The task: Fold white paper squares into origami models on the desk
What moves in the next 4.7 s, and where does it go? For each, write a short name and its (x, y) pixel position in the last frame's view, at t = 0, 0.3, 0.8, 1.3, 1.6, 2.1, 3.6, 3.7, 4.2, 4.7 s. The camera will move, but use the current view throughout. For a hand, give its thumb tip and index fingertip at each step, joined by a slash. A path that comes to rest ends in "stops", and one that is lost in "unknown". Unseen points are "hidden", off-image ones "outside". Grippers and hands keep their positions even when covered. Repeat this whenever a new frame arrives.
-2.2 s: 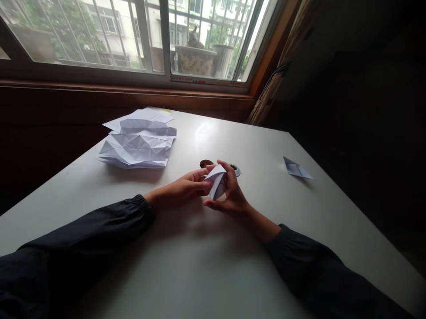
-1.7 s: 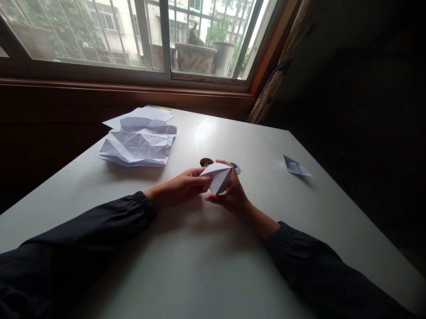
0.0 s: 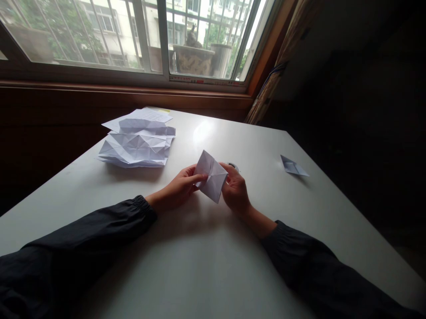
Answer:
white origami paper: (211, 175) (209, 171) (207, 179) (208, 179) (209, 180) (217, 178) hidden (203, 163) (204, 165) (208, 169)
left hand: (209, 176)/(213, 171) (206, 171)/(204, 164) (208, 175)/(210, 172) (210, 178)/(211, 175) (203, 173)/(209, 165) (201, 168)/(198, 154) unknown
right hand: (217, 176)/(216, 169) (225, 174)/(208, 173) (214, 192)/(215, 158) (204, 204)/(218, 156) (209, 197)/(217, 162) (222, 174)/(219, 182) (223, 169)/(217, 160) (223, 167)/(217, 159) (216, 172)/(213, 158) (212, 176)/(208, 160)

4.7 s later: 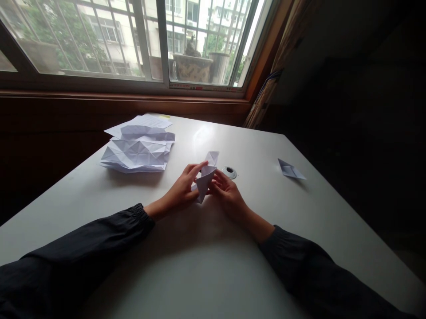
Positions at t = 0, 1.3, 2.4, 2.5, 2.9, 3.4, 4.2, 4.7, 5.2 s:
white origami paper: (206, 176) (213, 176) (213, 175) (213, 175) (216, 181) (218, 176) (222, 178) (210, 161) (204, 157)
left hand: (206, 187)/(209, 163) (201, 186)/(213, 165) (200, 171)/(205, 158) (199, 171)/(205, 159) (201, 184)/(214, 175) (201, 182)/(215, 171) (203, 175)/(211, 167) (193, 164)/(195, 152) (170, 153)/(177, 145)
right hand: (210, 183)/(207, 168) (210, 183)/(205, 172) (215, 176)/(211, 175) (216, 176)/(212, 175) (205, 186)/(205, 181) (208, 178)/(207, 173) (215, 174)/(215, 175) (224, 169)/(223, 167) (236, 162)/(240, 156)

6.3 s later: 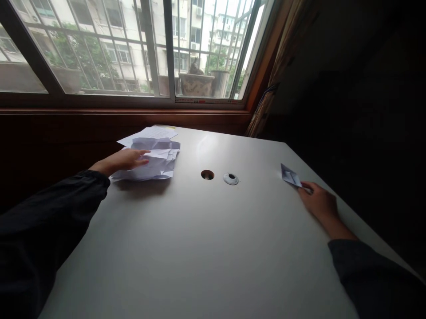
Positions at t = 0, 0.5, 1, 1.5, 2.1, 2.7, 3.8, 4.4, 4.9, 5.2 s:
white origami paper boat: (290, 176) (267, 175) (214, 198) (212, 192) (211, 193) (207, 191) (208, 193) (202, 193) stops
left hand: (150, 162)/(147, 155) (175, 158)/(178, 151) (211, 196)/(212, 179) (209, 190)/(201, 181) (209, 195)/(201, 182) (200, 186)/(191, 181) (208, 199)/(208, 188) (202, 193)/(196, 190) (207, 198)/(202, 188) (208, 200)/(206, 191)
right hand: (301, 190)/(300, 182) (278, 186)/(275, 183) (220, 197)/(218, 183) (219, 193)/(219, 189) (223, 194)/(223, 190) (219, 199)/(219, 190) (218, 198)/(218, 190) (210, 205)/(211, 199) (210, 206)/(212, 195) (213, 203)/(210, 192)

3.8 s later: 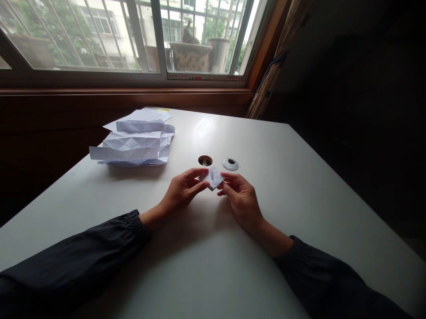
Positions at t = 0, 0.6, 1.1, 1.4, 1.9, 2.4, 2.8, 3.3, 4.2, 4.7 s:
white origami paper boat: (213, 178) (205, 180) (205, 178) (207, 176) (217, 181) (211, 177) (212, 184) (212, 187) (215, 181) (211, 180)
left hand: (210, 185)/(209, 172) (204, 178)/(197, 175) (210, 184)/(203, 173) (211, 186)/(208, 175) (217, 197)/(213, 178) (208, 182)/(208, 179) (209, 186)/(209, 191) (215, 195)/(212, 196) (210, 186)/(210, 180) (198, 179)/(201, 171)
right hand: (221, 183)/(221, 174) (212, 191)/(213, 184) (212, 192)/(215, 180) (216, 188)/(213, 177) (219, 184)/(216, 179) (209, 199)/(223, 165) (208, 206)/(220, 169) (208, 202)/(214, 180) (223, 185)/(220, 169) (229, 184)/(225, 172)

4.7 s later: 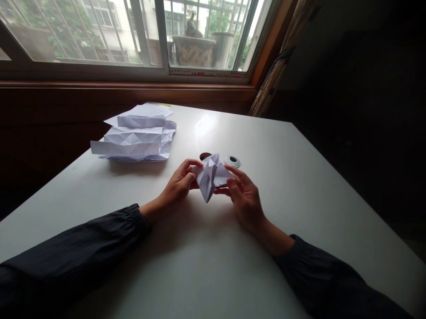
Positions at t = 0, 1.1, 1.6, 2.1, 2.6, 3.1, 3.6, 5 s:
white origami paper boat: (212, 176) (217, 183) (222, 178) (219, 177) (214, 174) (216, 178) (215, 176) (222, 179)
left hand: (199, 175)/(202, 168) (212, 197)/(223, 178) (211, 179)/(214, 169) (203, 172)/(200, 167) (207, 176)/(206, 164) (209, 177)/(210, 166) (208, 177)/(208, 164) (213, 191)/(214, 169)
right hand: (230, 180)/(226, 168) (223, 180)/(230, 173) (236, 174)/(238, 171) (240, 173)/(243, 169) (228, 176)/(226, 170) (224, 181)/(224, 171) (222, 191)/(218, 178) (237, 181)/(230, 163)

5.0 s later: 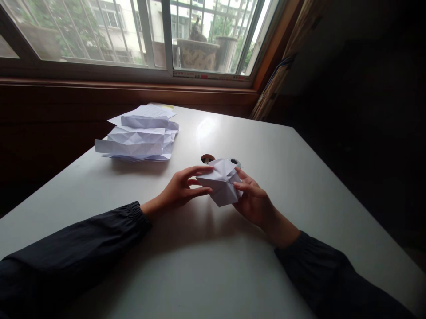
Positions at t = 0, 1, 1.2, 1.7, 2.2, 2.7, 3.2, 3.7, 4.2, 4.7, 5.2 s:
left hand: (212, 192)/(214, 171) (211, 172)/(207, 165) (211, 173)/(210, 167) (212, 173)/(215, 173) (212, 177)/(214, 176) (214, 183)/(222, 173) (219, 196)/(229, 180) (218, 197)/(228, 189) (219, 188)/(214, 182) (213, 183)/(222, 174) (216, 183)/(222, 177)
right hand: (236, 184)/(229, 165) (223, 180)/(218, 172) (227, 176)/(221, 168) (217, 182)/(215, 173) (231, 172)/(229, 168) (228, 173)/(231, 170) (230, 172)/(223, 162) (223, 178)/(219, 165) (221, 181)/(216, 164) (221, 178)/(218, 166) (216, 182)/(215, 177)

